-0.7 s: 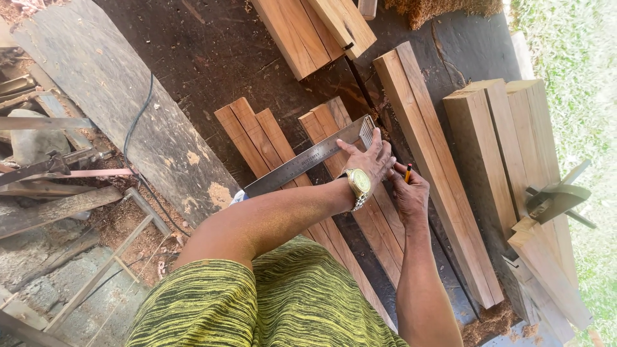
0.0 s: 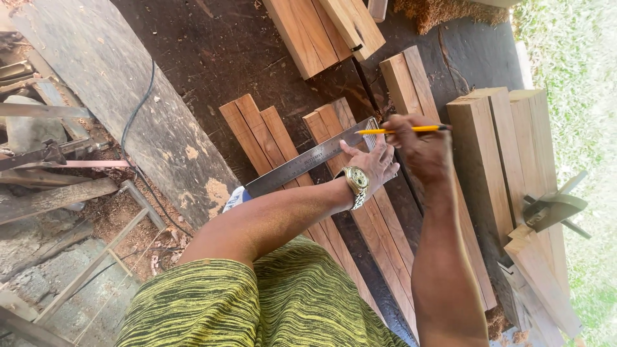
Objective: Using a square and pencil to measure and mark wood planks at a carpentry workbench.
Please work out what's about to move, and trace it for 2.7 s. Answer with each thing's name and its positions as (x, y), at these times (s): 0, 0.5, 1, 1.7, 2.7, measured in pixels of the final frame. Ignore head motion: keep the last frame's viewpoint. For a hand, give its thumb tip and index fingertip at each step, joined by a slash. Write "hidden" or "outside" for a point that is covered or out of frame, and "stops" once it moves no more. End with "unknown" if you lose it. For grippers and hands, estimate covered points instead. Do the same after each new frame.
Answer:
yellow pencil: (403, 130) (368, 124) (366, 124) (365, 119) (413, 189)
left hand: (363, 184)/(397, 165) (359, 183)/(394, 163) (318, 181)/(351, 162) (358, 188)/(393, 166) (367, 181)/(392, 164)
right hand: (402, 115)/(392, 122) (356, 116)/(354, 126) (353, 116)/(354, 126) (351, 115)/(355, 122) (404, 164)/(398, 166)

